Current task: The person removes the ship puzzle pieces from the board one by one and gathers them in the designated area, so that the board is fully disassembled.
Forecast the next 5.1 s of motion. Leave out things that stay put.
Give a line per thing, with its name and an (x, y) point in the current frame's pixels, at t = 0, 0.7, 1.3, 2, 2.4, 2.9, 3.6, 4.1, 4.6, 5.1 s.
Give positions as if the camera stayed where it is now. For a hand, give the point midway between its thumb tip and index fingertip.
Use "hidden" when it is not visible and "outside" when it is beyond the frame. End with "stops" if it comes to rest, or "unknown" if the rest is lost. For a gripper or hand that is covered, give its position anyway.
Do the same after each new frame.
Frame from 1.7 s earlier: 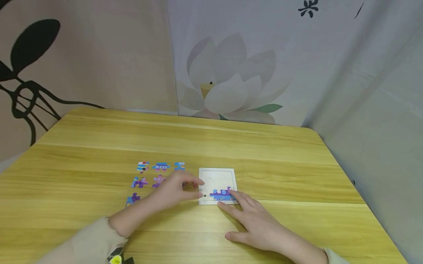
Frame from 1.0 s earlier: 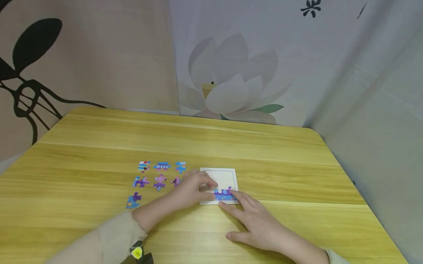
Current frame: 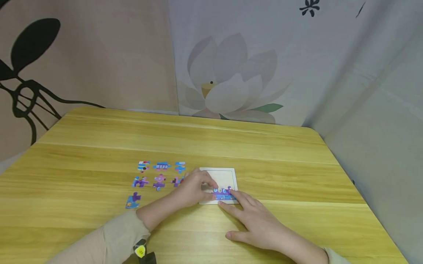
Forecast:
blue and purple jigsaw piece with portholes: (221, 194) (222, 193) (216, 190) (198, 194) (183, 195) (165, 196) (157, 200) stops
left hand: (213, 194) (213, 192) (209, 188) (190, 192) (176, 192) (159, 192) (152, 197) stops

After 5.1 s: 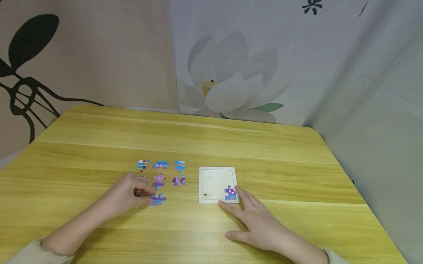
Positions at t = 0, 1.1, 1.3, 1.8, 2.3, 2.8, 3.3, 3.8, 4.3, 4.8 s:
left hand: (151, 199) (183, 186) (191, 186) (206, 186) (216, 187) (222, 188) (225, 191) stops

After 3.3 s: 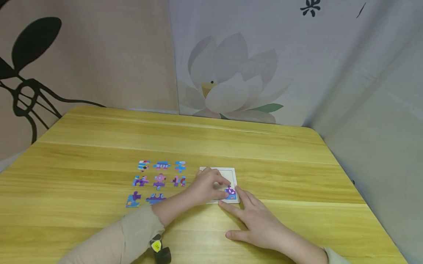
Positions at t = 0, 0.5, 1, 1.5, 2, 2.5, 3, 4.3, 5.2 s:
blue and purple corner jigsaw piece with lifebuoy: (231, 194) (231, 194) (231, 194) (231, 193) (231, 192) (227, 185) (221, 181) (185, 193) (175, 198)
left hand: (225, 191) (225, 191) (226, 191) (226, 192) (226, 189) (222, 181) (216, 177) (182, 188) (173, 194)

